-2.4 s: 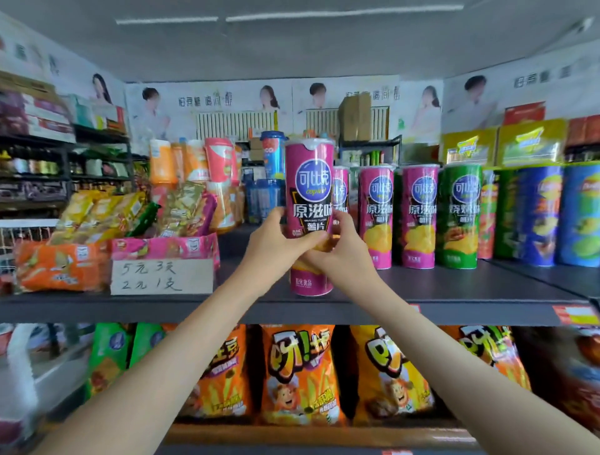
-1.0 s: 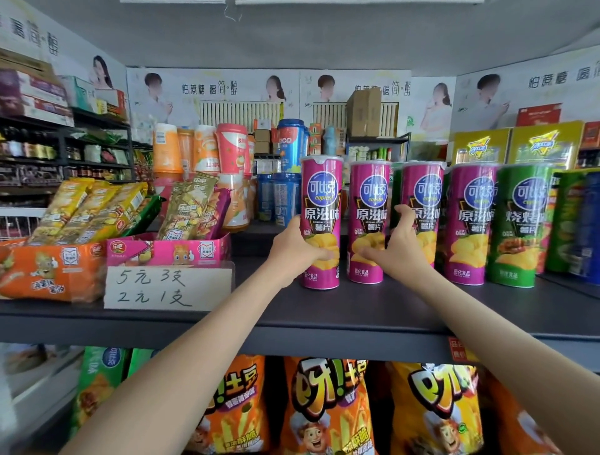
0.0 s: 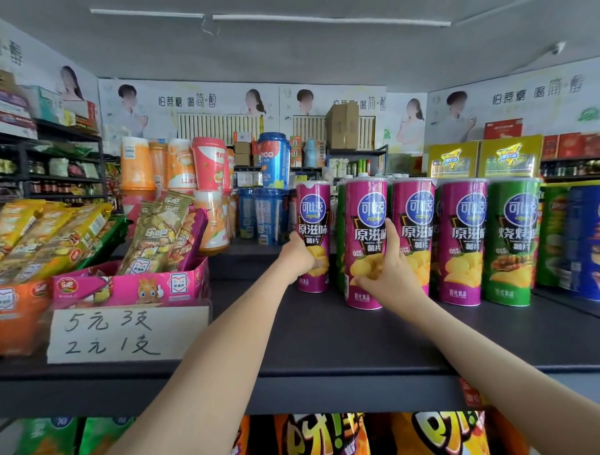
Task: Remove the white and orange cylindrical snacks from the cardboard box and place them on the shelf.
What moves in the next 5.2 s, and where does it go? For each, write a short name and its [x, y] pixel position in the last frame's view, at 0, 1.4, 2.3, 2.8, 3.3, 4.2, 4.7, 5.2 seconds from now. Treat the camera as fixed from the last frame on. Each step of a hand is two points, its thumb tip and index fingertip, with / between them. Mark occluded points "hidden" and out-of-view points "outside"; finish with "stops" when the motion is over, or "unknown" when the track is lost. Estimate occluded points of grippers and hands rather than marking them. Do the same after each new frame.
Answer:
white and orange chip box: hidden hidden hidden hidden hidden outside outside [260, 231]
white and brown chip box: hidden hidden hidden hidden hidden hidden outside [75, 121]

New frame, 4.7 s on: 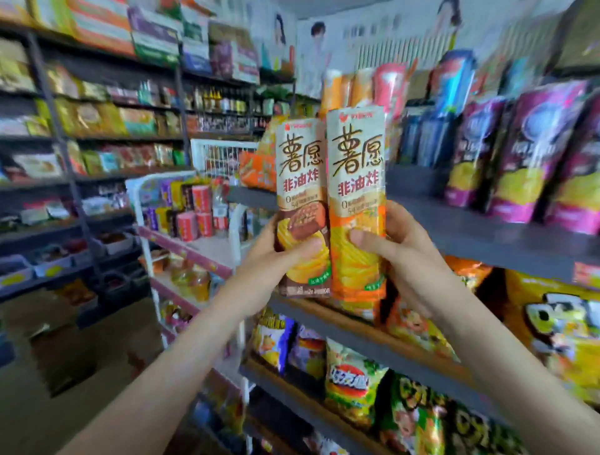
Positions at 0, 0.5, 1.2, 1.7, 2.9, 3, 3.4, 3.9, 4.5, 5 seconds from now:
white and orange chip box: [357, 205] [421, 128] [397, 149] [383, 163] [396, 147] [397, 148] [396, 148] [395, 148] [395, 149] [392, 144]
white and brown chip box: [303, 208] [336, 53] [335, 68] [393, 77] [428, 150] stops
left hand: [322, 245]/[307, 216] [360, 100]/[345, 72] [352, 98]/[351, 81] [405, 114]/[405, 88] [405, 118]/[418, 82] [409, 122]/[418, 96] [407, 122]/[412, 103] [403, 120]/[408, 104] [405, 120]/[412, 101] [403, 112]/[409, 90]
right hand: [346, 234]/[356, 207] [410, 149]/[426, 133] [389, 163]/[411, 149] [422, 69]/[414, 74] [430, 163]/[439, 150] [424, 164]/[439, 149] [418, 177]/[453, 136] [403, 181]/[452, 149] [410, 181]/[457, 150] [416, 176]/[454, 148]

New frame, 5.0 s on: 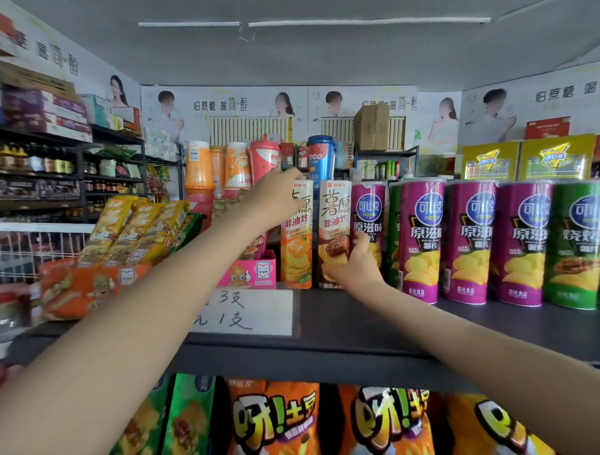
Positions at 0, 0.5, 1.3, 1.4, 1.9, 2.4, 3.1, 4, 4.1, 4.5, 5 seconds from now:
white and yellow chip box: hidden hidden hidden hidden hidden outside outside outside outside [462, 337] [373, 242]
white and yellow chip box: hidden hidden hidden hidden hidden hidden hidden outside outside [319, 394] [257, 162]
left hand: [304, 199]/[303, 173] [320, 436]/[302, 387] unknown
right hand: [325, 267]/[354, 232] [329, 436]/[332, 390] unknown

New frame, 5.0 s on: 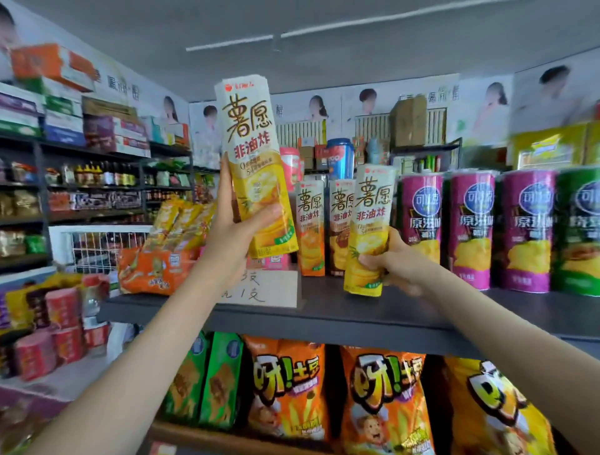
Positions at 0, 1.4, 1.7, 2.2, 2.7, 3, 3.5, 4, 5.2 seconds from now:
white and yellow chip box: [369, 231] [297, 266] [299, 231] [306, 233] stops
white and yellow chip box: [258, 169] [314, 181] [354, 223] [349, 232] [343, 231] [344, 231] [332, 238] stops
left hand: [282, 211]/[237, 156] [331, 220]/[299, 159] [306, 202]/[296, 164] [308, 215]/[304, 170] [308, 215]/[305, 172] [307, 215]/[301, 169] [297, 284]/[281, 247] outside outside
right hand: [357, 260]/[368, 230] [312, 193]/[311, 182] [350, 238]/[354, 219] [346, 243]/[347, 231] [341, 240]/[340, 229] [341, 244]/[344, 229] [351, 278]/[355, 257] outside outside

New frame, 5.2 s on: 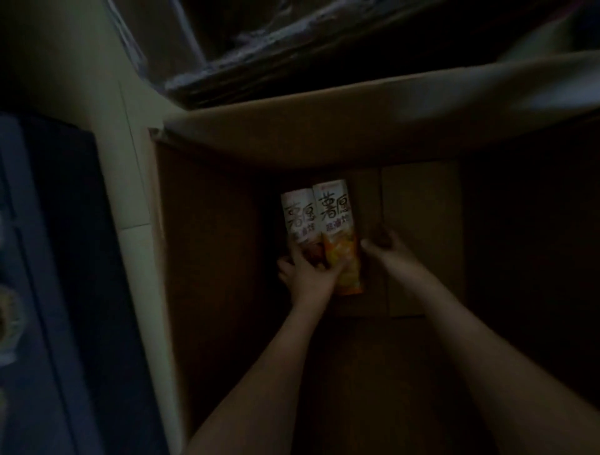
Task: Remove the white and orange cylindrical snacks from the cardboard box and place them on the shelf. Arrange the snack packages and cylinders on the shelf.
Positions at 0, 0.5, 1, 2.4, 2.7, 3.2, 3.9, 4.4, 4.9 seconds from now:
white and orange chip box: [338, 237] [372, 231] hidden hidden hidden hidden hidden hidden hidden
white and brown chip box: [304, 239] [337, 239] hidden hidden hidden hidden hidden hidden hidden
left hand: [348, 257]/[293, 233] [356, 254]/[329, 229] unknown
right hand: [360, 240]/[380, 223] [363, 242]/[371, 238] unknown

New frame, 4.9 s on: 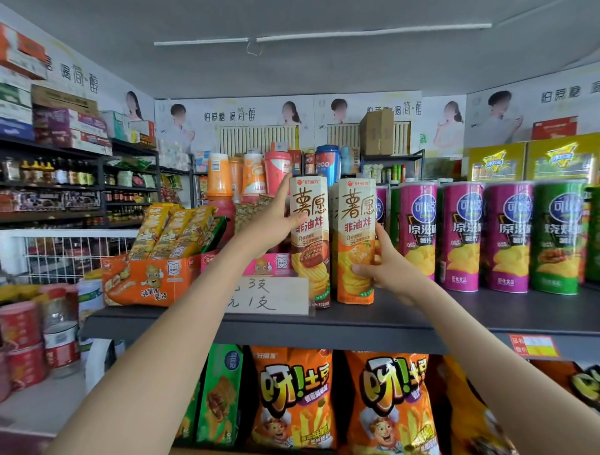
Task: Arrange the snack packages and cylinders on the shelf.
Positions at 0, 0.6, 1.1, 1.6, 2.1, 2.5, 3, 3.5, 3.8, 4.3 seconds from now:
white and orange chip box: [356, 241] [349, 256] stops
green snack pack: [184, 395] [184, 395] [184, 395] [187, 374] [184, 370] [181, 374] [178, 378] stops
green snack pack: [220, 394] [220, 394] [220, 394] [225, 374] [232, 376] [223, 380] stops
orange potato stick bag: [292, 399] [292, 399] [292, 399] [292, 399] [292, 399] [292, 399] [292, 384] [284, 386] stops
orange potato stick bag: [391, 403] [391, 403] [391, 403] [391, 403] [391, 403] [391, 403] [391, 403] [391, 403] [388, 387] [381, 391]
left hand: [307, 216]/[289, 173] [282, 227]/[259, 194] [160, 444]/[152, 400] [197, 402]/[178, 355] [197, 404]/[171, 353] [196, 400]/[175, 356] [292, 403]/[261, 346] [283, 402]/[261, 356] [366, 425]/[360, 375] [428, 434]/[431, 383]
right hand: [352, 269]/[370, 220] [361, 266]/[383, 231] [222, 446]/[236, 389] [200, 399]/[246, 354] [207, 403]/[253, 362] [206, 407]/[243, 361] [292, 402]/[327, 355] [337, 413]/[354, 366] [377, 436]/[425, 378] [490, 425]/[522, 390]

